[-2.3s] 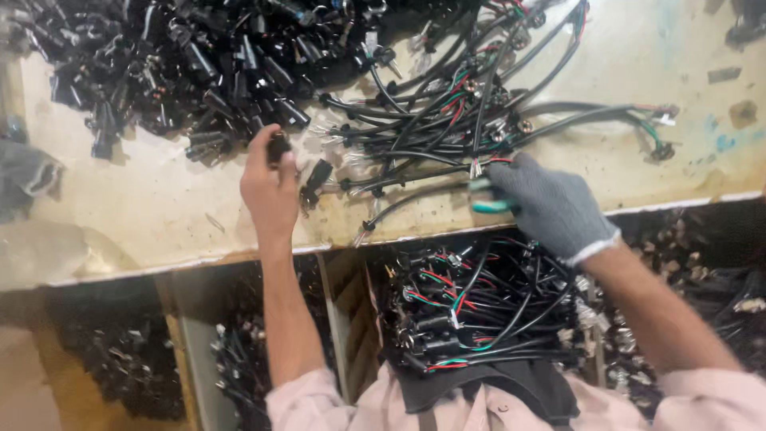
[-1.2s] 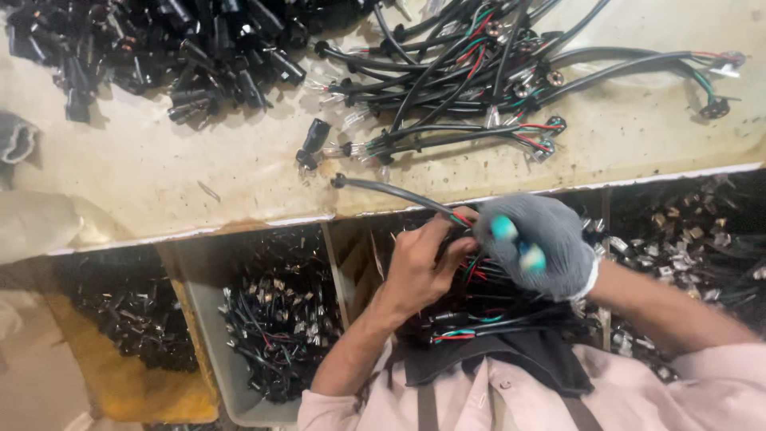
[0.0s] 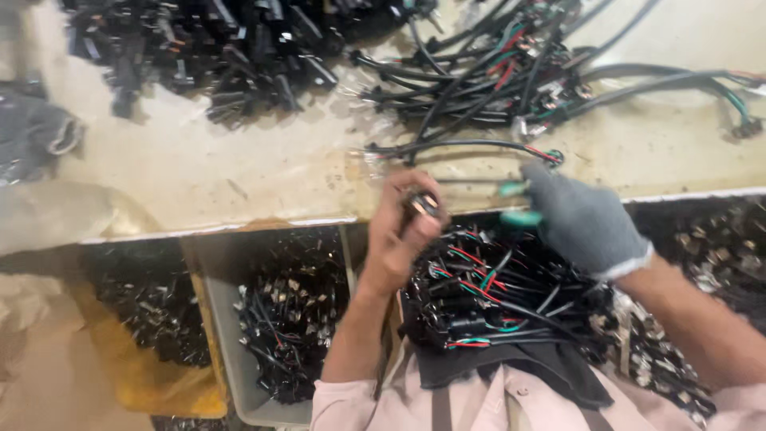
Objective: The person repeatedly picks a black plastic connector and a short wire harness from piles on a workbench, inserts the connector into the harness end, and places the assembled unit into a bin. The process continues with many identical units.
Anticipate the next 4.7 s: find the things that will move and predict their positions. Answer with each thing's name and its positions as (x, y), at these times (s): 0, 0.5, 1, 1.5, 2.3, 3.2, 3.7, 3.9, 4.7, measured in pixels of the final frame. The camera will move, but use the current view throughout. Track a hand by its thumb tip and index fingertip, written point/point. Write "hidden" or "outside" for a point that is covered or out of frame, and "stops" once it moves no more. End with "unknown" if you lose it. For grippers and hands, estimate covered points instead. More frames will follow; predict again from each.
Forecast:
green-handled pliers: (521, 204) (571, 256) (597, 157) (524, 175) (516, 317) (590, 122) (558, 200) (547, 221) (695, 244)
black plastic connector: (421, 205) (473, 249) (485, 299) hidden hidden hidden hidden hidden hidden
short wire harness: (467, 182) (432, 230) (562, 334) hidden hidden hidden hidden hidden hidden
black plastic connector: hidden hidden hidden (276, 39) (477, 248) hidden hidden hidden hidden
short wire harness: (467, 142) (467, 142) (467, 142) (455, 140) (431, 219) hidden hidden hidden hidden
black plastic connector: hidden hidden hidden hidden hidden hidden (403, 173) (446, 228) (484, 259)
short wire harness: hidden hidden hidden hidden hidden hidden (478, 162) (471, 155) (457, 181)
short wire harness: hidden hidden hidden hidden hidden (453, 146) (453, 146) (453, 146) (419, 164)
left hand: (417, 214)/(423, 184) (495, 255)/(494, 241) (463, 289)/(482, 247) (299, 87)/(324, 71) (496, 253)/(503, 236) (321, 146)/(352, 106) (390, 182)/(408, 156) (459, 228)/(466, 227) (499, 263)/(502, 237)
right hand: (542, 203)/(535, 170) (552, 248)/(544, 237) (572, 173)/(578, 153) (543, 187)/(541, 154) (525, 284)/(511, 266) (575, 112)/(573, 99) (574, 209)/(568, 180) (571, 208)/(563, 192) (550, 252)/(546, 227)

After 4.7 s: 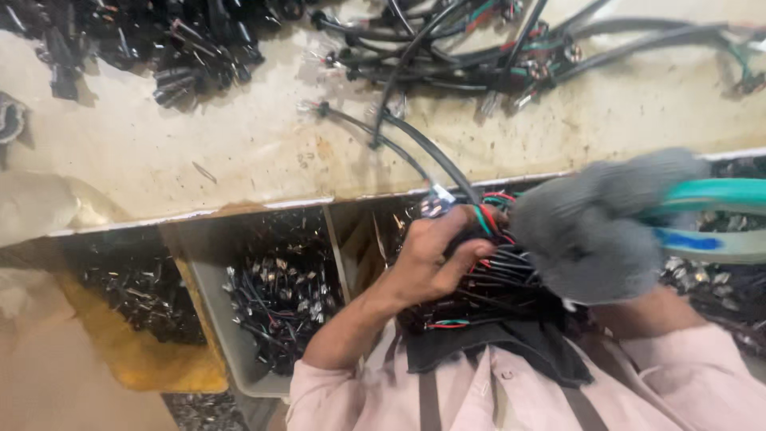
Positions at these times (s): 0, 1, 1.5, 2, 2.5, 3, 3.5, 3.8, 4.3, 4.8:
green-handled pliers: (682, 218) (430, 145) (555, 170) (521, 192) (568, 148) (538, 145) (517, 266) (549, 220) (674, 85) (485, 179)
black plastic connector: (467, 236) (490, 316) hidden hidden hidden hidden hidden hidden hidden hidden
short wire harness: (437, 156) (557, 313) hidden hidden hidden hidden hidden hidden hidden hidden
short wire harness: hidden (415, 124) (464, 157) (452, 166) (505, 87) (476, 72) (478, 97) (459, 110) (529, 198) hidden
black plastic connector: hidden hidden hidden (274, 52) (272, 89) (450, 187) (456, 216) (458, 214) (535, 330) hidden
left hand: (483, 239)/(485, 213) (453, 323)/(484, 310) (258, 85)/(249, 53) (313, 45)/(296, 38) (322, 101)/(298, 67) (447, 202)/(451, 169) (466, 220)/(476, 200) (468, 224)/(470, 198) (532, 320)/(572, 262) (373, 223)/(380, 215)
right hand: (534, 229)/(530, 203) (453, 148)/(442, 124) (537, 150)/(540, 117) (533, 180)/(530, 160) (557, 133)/(566, 107) (561, 151)/(567, 140) (510, 217)/(502, 200) (499, 227)/(497, 200) (537, 144)/(551, 94) (490, 169)/(489, 165)

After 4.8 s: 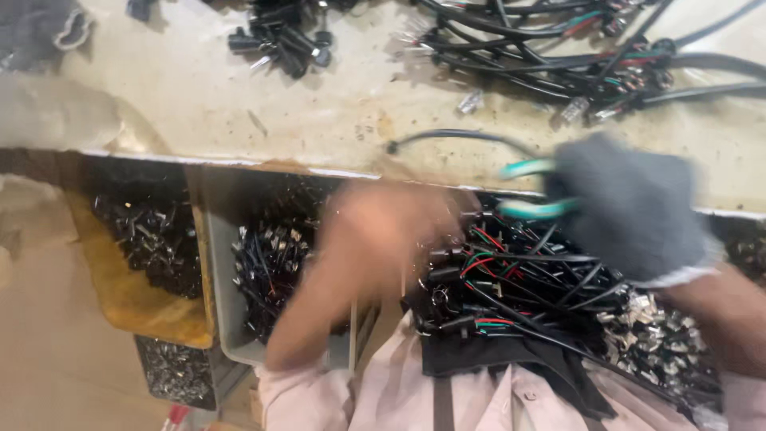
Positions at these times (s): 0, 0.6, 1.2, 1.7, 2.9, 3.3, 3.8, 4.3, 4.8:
green-handled pliers: (539, 190) (582, 214) (528, 305) outside (598, 173) (618, 235) (599, 60) (636, 77) (612, 168)
short wire harness: (467, 134) (525, 134) (495, 149) (556, 158) hidden hidden hidden hidden hidden
black plastic connector: hidden (412, 102) (506, 231) (523, 266) hidden hidden hidden hidden hidden
black plastic connector: hidden (313, 73) (313, 73) (313, 73) (511, 219) (511, 218) (558, 299) (491, 325) hidden
short wire harness: hidden hidden hidden hidden (528, 88) (526, 133) (584, 224) (584, 325) hidden
black plastic connector: hidden (348, 63) (348, 63) (348, 63) (348, 63) (348, 63) (348, 63) (348, 63) (381, 128)
left hand: (417, 209)/(426, 203) (420, 115)/(413, 83) (529, 239)/(547, 210) (553, 285)/(559, 230) (499, 225)/(516, 204) (523, 231)/(528, 205) (566, 314)/(603, 258) (409, 163)/(413, 148) (411, 127)/(382, 117)
right hand: (545, 181)/(548, 177) (594, 209)/(586, 195) (543, 252)/(541, 243) (588, 233)/(594, 229) (583, 178)/(600, 151) (585, 208)/(580, 216) (567, 78)/(576, 69) (663, 52)/(682, 48) (622, 181)/(637, 144)

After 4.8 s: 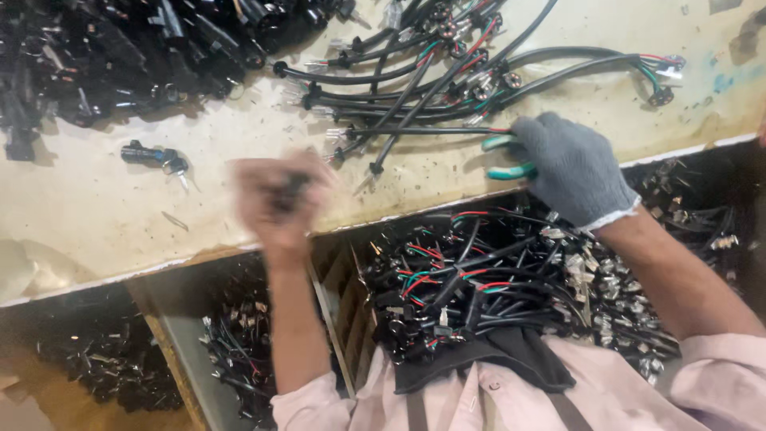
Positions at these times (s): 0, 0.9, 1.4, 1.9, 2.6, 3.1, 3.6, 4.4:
green-handled pliers: (510, 157) (647, 191) (621, 79) (565, 102) (492, 132) (529, 155) (539, 212) (492, 173)
black plastic connector: (287, 194) (435, 232) (442, 282) hidden hidden hidden hidden hidden
short wire harness: (425, 131) (388, 179) (526, 286) hidden hidden hidden hidden hidden
black plastic connector: (146, 154) (146, 154) (146, 154) (147, 149) (239, 130) (406, 222) (427, 236) hidden
short wire harness: hidden hidden hidden hidden (431, 130) (449, 153) (368, 172) hidden
short wire harness: hidden hidden hidden hidden hidden (406, 110) (406, 110) (446, 113)
left hand: (317, 182)/(288, 182) (447, 236)/(449, 212) (452, 285)/(459, 236) (166, 158)/(113, 144) (259, 139)/(225, 110) (404, 233)/(412, 208) (432, 240)/(434, 217) unknown
right hand: (523, 165)/(520, 132) (512, 203)/(522, 207) (627, 83)/(626, 67) (628, 98)/(642, 82) (495, 134)/(482, 115) (517, 165)/(515, 128) (470, 221)/(476, 210) (504, 162)/(498, 147)

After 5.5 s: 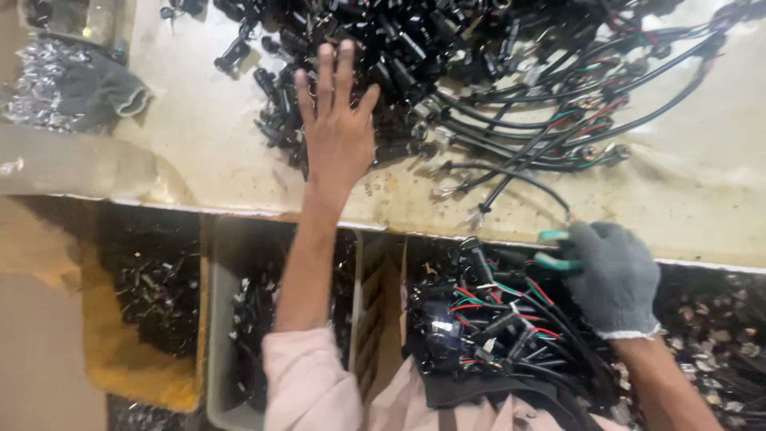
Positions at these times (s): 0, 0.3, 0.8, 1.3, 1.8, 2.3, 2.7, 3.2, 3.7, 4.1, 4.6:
green-handled pliers: (558, 250) (567, 224) (601, 317) (702, 305) (584, 161) (506, 211) (629, 225) (706, 241) (624, 217) (563, 329) (754, 255)
short wire harness: (521, 176) (517, 169) (524, 200) (506, 222) (551, 316) hidden hidden hidden hidden hidden hidden
black plastic connector: hidden hidden (512, 262) (509, 283) (474, 270) hidden hidden hidden hidden hidden hidden
short wire harness: hidden hidden hidden hidden (688, 106) (579, 211) (565, 219) (538, 234) (535, 206) (634, 190) (576, 224)
black plastic connector: hidden hidden hidden hidden hidden (354, 146) (359, 122) (352, 130) (509, 263) (525, 274) (553, 309)
left hand: (358, 107)/(371, 88) (357, 114)/(369, 103) (508, 265)/(518, 251) (517, 283)/(527, 264) (485, 307)/(495, 273) (370, 160)/(363, 131) (362, 151)/(372, 118) (368, 138)/(369, 110) (519, 275)/(528, 257) (542, 282)/(550, 259) (564, 338)/(580, 298)
right hand: (573, 245)/(576, 229) (567, 234)/(579, 211) (543, 289)/(554, 279) (586, 282)/(622, 288) (589, 168)/(590, 144) (529, 216)/(532, 204) (645, 230)/(646, 200) (658, 240)/(677, 210) (608, 227)/(619, 192) (549, 297)/(545, 281) (640, 253)/(634, 255)

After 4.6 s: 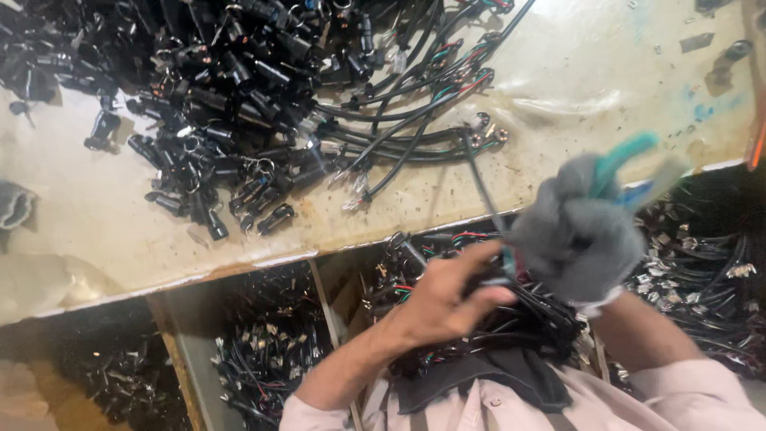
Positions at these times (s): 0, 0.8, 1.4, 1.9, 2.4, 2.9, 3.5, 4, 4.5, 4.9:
green-handled pliers: (628, 177) (483, 140) (522, 178) (606, 228) (407, 139) (462, 175) (476, 192) (464, 293) (494, 232) (521, 250)
black plastic connector: hidden (320, 176) (416, 249) (440, 270) (481, 307) hidden hidden hidden hidden hidden
short wire harness: hidden (415, 133) (425, 170) (398, 218) (536, 328) (510, 338) (510, 338) hidden hidden hidden
black plastic connector: hidden hidden hidden hidden hidden (280, 177) (416, 235) (436, 249) (447, 248) (456, 267)
short wire harness: hidden hidden hidden hidden hidden (408, 170) (415, 185) (399, 199) (405, 194) (417, 197)
left hand: (508, 302)/(512, 259) (310, 188)/(300, 173) (430, 260)/(431, 236) (449, 275)/(446, 249) (479, 337)/(519, 270) (317, 189)/(315, 162) (429, 247)/(425, 222) (451, 244)/(463, 232) (457, 250)/(454, 230) (469, 269)/(468, 250)
right hand: (539, 204)/(535, 208) (491, 141)/(494, 131) (496, 186)/(495, 168) (502, 237)/(498, 237) (413, 141)/(407, 113) (471, 154)/(469, 144) (500, 192)/(491, 176) (472, 276)/(458, 259) (471, 243)/(469, 231) (485, 273)/(484, 259)

